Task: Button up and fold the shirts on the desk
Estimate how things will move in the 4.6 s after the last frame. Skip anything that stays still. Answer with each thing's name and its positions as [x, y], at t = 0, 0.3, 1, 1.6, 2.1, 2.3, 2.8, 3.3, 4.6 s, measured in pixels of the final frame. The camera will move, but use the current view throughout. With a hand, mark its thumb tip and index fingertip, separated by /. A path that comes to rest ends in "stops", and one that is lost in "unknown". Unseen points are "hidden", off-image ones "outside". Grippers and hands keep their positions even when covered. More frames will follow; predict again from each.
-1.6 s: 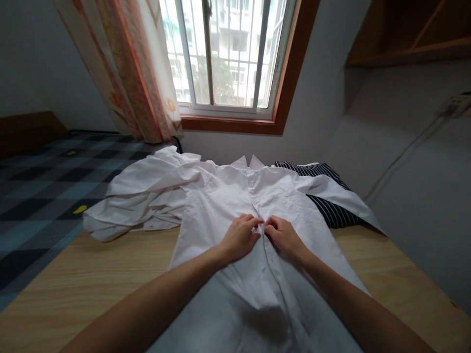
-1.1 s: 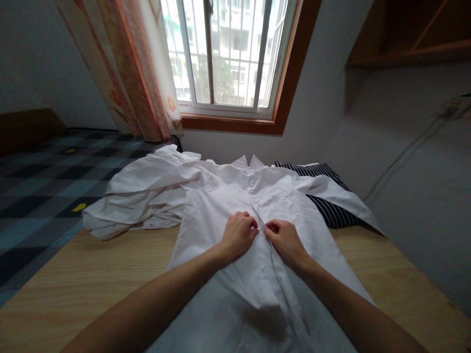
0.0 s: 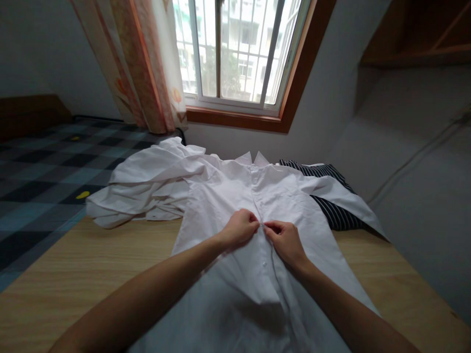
white button-up shirt: [261, 234] [260, 234] [259, 234] [260, 234] [259, 233] [260, 233] [260, 232] [260, 223] [252, 222]
right hand: [265, 228]/[259, 227] [263, 223]/[261, 228] [262, 226]/[259, 228] [263, 226]/[261, 227] [262, 224]/[263, 229] [267, 220]/[268, 220] [303, 345]/[284, 315] [277, 307]/[264, 269] unknown

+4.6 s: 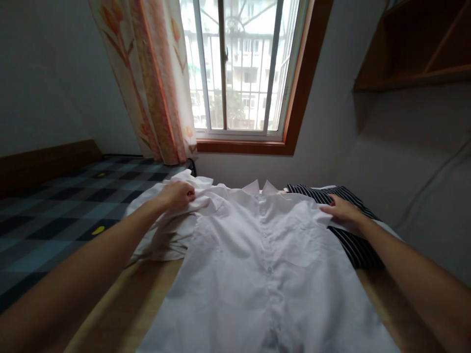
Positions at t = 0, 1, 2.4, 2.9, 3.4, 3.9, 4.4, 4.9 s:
white button-up shirt: [265, 257] [271, 241] [275, 254] [276, 256] [273, 252] stops
left hand: [197, 194]/[194, 193] [254, 325]/[265, 285] outside outside [260, 267]/[263, 270] [271, 272]/[274, 273] [272, 269]/[272, 274] [272, 272]/[274, 280]

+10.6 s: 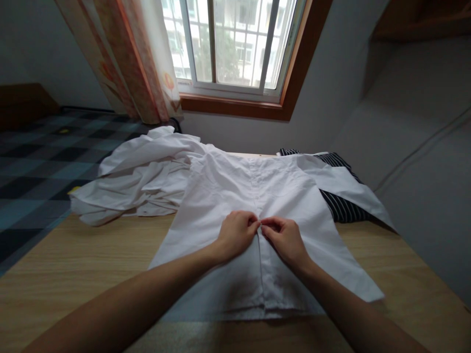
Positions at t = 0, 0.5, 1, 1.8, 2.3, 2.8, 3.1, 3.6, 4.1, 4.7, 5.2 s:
white button-up shirt: [259, 206] [258, 206] [257, 206] [260, 206] [259, 211] [261, 222] [255, 221] [250, 222] [249, 219] [251, 219] [258, 221]
left hand: [258, 223]/[258, 230] [257, 223]/[261, 227] [254, 225]/[257, 231] [252, 218]/[252, 215] [188, 325]/[214, 271] [194, 270]/[210, 245] [205, 152]/[199, 150] [192, 150]/[188, 150] [196, 144]/[190, 143] [213, 181]/[219, 168] [193, 338]/[224, 283]
right hand: [261, 227]/[257, 225] [263, 224]/[261, 228] [264, 226]/[260, 231] [276, 212]/[276, 212] [332, 302]/[323, 263] [342, 262]/[331, 242] [300, 160]/[304, 156] [305, 163]/[307, 166] [309, 152]/[310, 157] [302, 178]/[304, 166] [334, 314]/[316, 270]

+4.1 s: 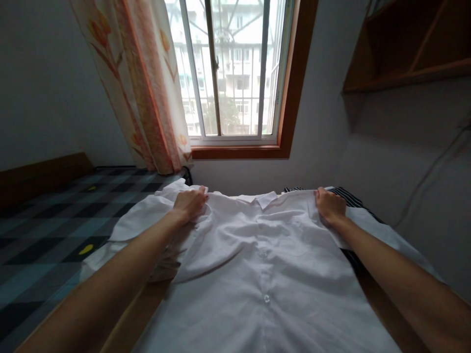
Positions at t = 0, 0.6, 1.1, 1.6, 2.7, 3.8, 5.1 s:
white button-up shirt: [265, 277] [267, 278] [275, 282] [282, 294] [269, 288] stops
left hand: [207, 196]/[202, 194] [224, 235]/[229, 219] outside outside/[240, 351] [133, 183]/[132, 182] [186, 197]/[186, 202] [208, 198]/[188, 207]
right hand: [317, 192]/[319, 195] [316, 222]/[315, 208] outside outside/[366, 341] [279, 307]/[269, 288] [246, 287]/[231, 268] [306, 295]/[287, 284]

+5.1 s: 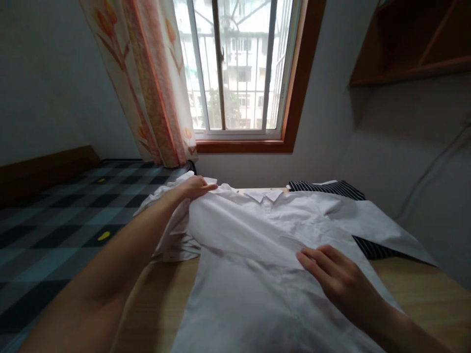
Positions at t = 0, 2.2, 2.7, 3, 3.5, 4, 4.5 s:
left hand: [218, 188]/[201, 195] [206, 218]/[201, 225] [199, 212]/[192, 211] [208, 198]/[201, 200] [205, 193]/[200, 193] [235, 262]/[238, 239] [233, 269]/[238, 242]

